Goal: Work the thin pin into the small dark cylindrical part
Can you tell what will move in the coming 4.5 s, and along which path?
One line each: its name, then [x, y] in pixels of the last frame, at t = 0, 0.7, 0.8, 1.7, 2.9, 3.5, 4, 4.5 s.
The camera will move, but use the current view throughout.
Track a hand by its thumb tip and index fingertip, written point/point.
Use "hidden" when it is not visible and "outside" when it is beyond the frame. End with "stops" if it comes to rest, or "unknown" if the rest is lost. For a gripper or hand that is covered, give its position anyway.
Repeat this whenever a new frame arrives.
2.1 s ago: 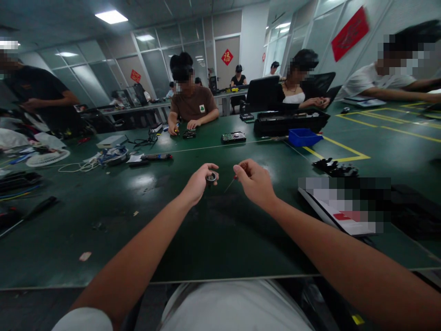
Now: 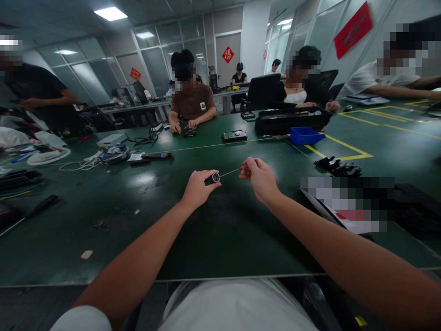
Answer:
small dark cylindrical part: [213, 178] [214, 179] [214, 179] [216, 183] [212, 178] [212, 202] [207, 193] [170, 170]
left hand: [220, 184]/[219, 172] [222, 185]/[220, 174] [222, 186]/[220, 174] [222, 189]/[221, 178] [220, 183]/[218, 172] [215, 216]/[220, 205] [217, 201]/[214, 199] [174, 163]/[177, 163]
right hand: [247, 157]/[244, 164] [239, 163]/[238, 167] [243, 161]/[241, 165] [239, 163]/[239, 167] stops

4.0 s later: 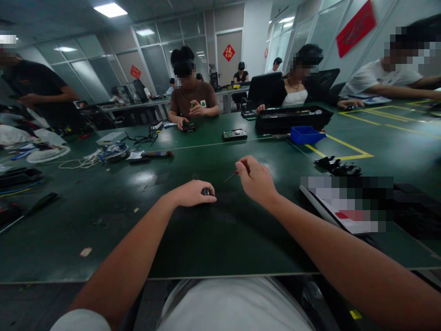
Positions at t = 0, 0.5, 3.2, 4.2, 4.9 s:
small dark cylindrical part: [206, 192] [170, 169] hidden hidden hidden
left hand: [216, 200]/[214, 198] [173, 162]/[177, 161] unknown

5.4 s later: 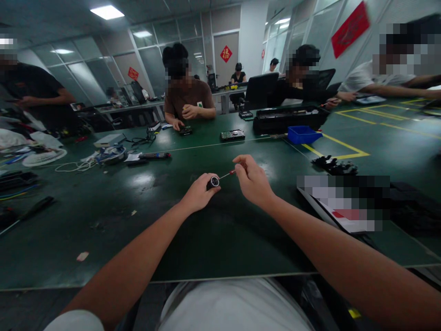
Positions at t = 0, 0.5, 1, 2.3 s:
small dark cylindrical part: [213, 183] [211, 181] [212, 182] [201, 173]
left hand: [219, 187]/[219, 181] [216, 185]/[218, 178] [217, 187]/[218, 178] [209, 175]/[208, 172]
right hand: [236, 164]/[233, 165] [244, 157]/[241, 164] [234, 163]/[232, 167] [239, 161]/[238, 167]

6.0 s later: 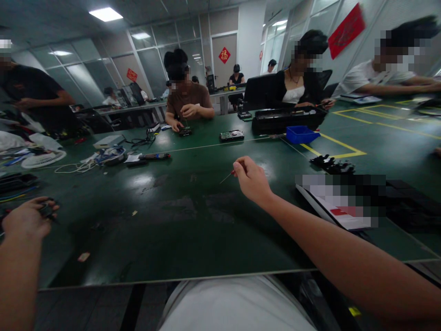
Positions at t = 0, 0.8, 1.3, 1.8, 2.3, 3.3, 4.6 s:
small dark cylindrical part: [48, 211] [188, 169] [213, 181] [215, 180] [213, 179] [213, 178] [206, 176]
left hand: [51, 206]/[46, 202] [190, 168]/[192, 159] [216, 189]/[218, 173] [219, 187]/[222, 176] [216, 185]/[219, 171] [215, 183]/[220, 168] [216, 177]/[211, 176]
right hand: [235, 162]/[234, 167] [237, 162]/[235, 164] [238, 161]/[237, 166] [233, 163]/[234, 167] [234, 164]/[233, 169] [245, 156]/[242, 163] [238, 161]/[237, 166]

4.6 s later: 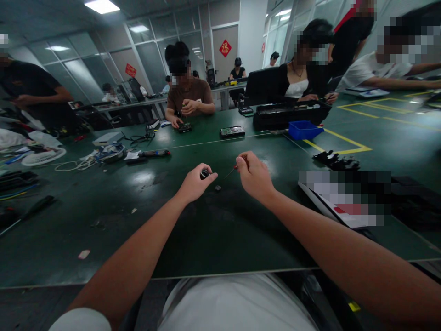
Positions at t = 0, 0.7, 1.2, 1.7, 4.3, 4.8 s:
small dark cylindrical part: [205, 173] [208, 179] [148, 169] [71, 193] hidden hidden
left hand: [215, 175]/[211, 173] [216, 181]/[216, 178] [149, 159]/[152, 159] [65, 191]/[67, 184] unknown

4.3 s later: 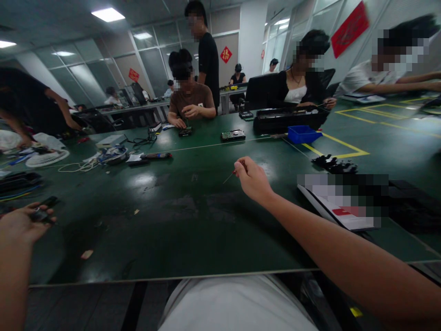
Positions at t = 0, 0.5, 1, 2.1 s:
right hand: [236, 162]/[235, 168] [236, 162]/[235, 167] [235, 163]/[234, 169] [244, 158]/[241, 164]

